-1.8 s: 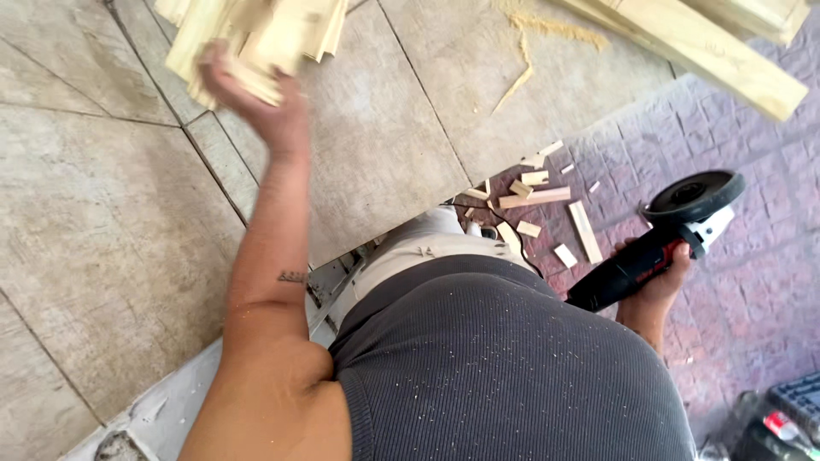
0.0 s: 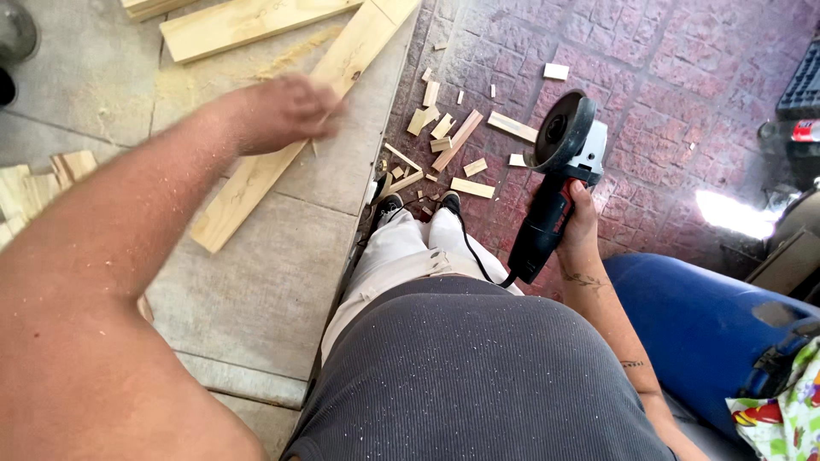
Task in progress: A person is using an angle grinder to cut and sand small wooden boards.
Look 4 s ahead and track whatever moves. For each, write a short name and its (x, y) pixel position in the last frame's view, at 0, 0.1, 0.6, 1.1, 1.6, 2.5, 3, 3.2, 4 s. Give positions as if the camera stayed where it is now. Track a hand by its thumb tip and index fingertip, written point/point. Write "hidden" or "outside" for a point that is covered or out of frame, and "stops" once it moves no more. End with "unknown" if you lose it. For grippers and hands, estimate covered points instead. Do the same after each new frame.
angle grinder: (559, 179) (551, 179) (504, 161) (515, 174) (523, 170) (516, 168) stops
pencil-marked pine plank: (307, 118) (307, 118) (274, 129) (323, 122) (339, 107) (330, 98) (326, 100) (324, 101) (317, 104)
left hand: (281, 110)/(330, 122) (325, 100)/(310, 57) (337, 130)/(323, 89) (361, 155)/(364, 105) (359, 156)/(348, 101) (359, 149)/(341, 109) stops
right hand: (575, 185)/(549, 183) (571, 182)/(545, 180) (516, 164)/(504, 161) (516, 189)/(504, 175) (532, 180)/(522, 169) (526, 176)/(514, 173) (524, 177)/(509, 181) (523, 175)/(506, 181) (522, 171)/(510, 174)

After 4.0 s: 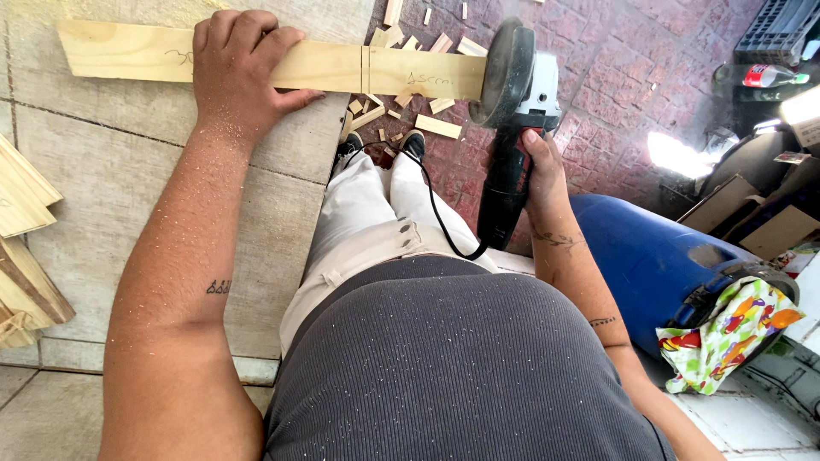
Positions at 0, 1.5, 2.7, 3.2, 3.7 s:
angle grinder: (515, 128) (542, 145) (495, 124) (493, 122) (491, 118)
pencil-marked pine plank: (287, 64) (364, 77) stops
left hand: (325, 96)/(297, 39) (331, 105)/(311, 43) (349, 91)/(338, 32) stops
right hand: (526, 133)/(507, 133) (550, 164)/(529, 142) (509, 138)/(482, 139) (507, 136)/(480, 136) (507, 129)/(478, 136)

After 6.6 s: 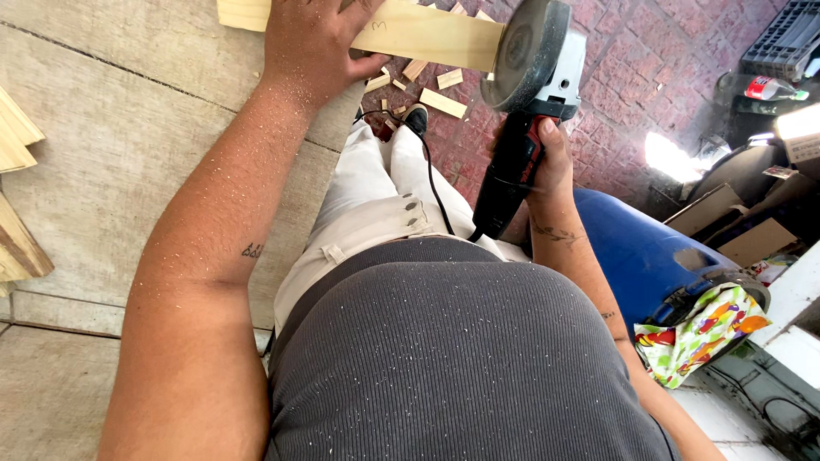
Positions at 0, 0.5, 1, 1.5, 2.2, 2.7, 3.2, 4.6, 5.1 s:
angle grinder: (528, 110) (527, 103) (520, 103) (546, 112) (573, 108) (580, 121) (593, 135) (566, 134) (561, 133)
pencil-marked pine plank: hidden (365, 23) (366, 23) (368, 22) (61, 121) (45, 115) stops
pencil-marked pine plank: hidden hidden hidden hidden hidden outside hidden (347, 13) (343, 11)
right hand: (544, 124)/(513, 118) (543, 118)/(510, 114) (536, 119)/(500, 123) (561, 133)/(530, 125) (588, 132)/(566, 112) (591, 145)/(579, 121) (605, 155)/(581, 135) (576, 151)/(544, 145) (574, 150)/(540, 145)

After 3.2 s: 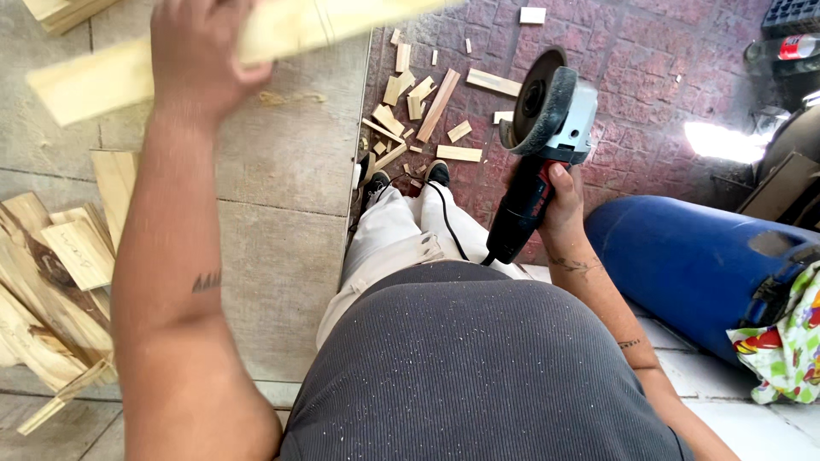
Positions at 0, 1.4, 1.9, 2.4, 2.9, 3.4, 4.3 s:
angle grinder: (541, 151) (520, 156) (519, 156) (518, 155) (514, 151) (514, 151) (547, 158)
right hand: (553, 165)/(535, 153) (530, 168)/(508, 169) (531, 167)/(507, 170) (529, 166)/(505, 170) (525, 160)/(510, 157) (525, 157)/(507, 160) (564, 176)/(528, 177)

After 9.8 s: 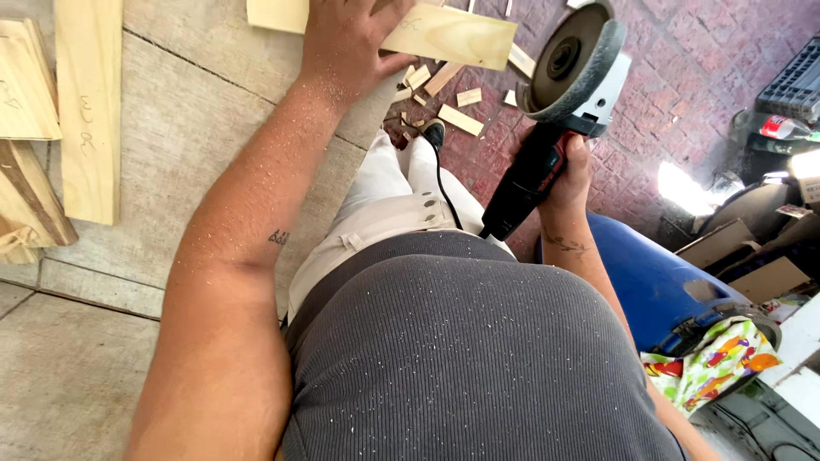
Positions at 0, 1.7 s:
angle grinder: (559, 115) (628, 124)
pencil-marked pine plank: (382, 26) outside
right hand: (576, 141)/(539, 132) (644, 149)/(607, 132)

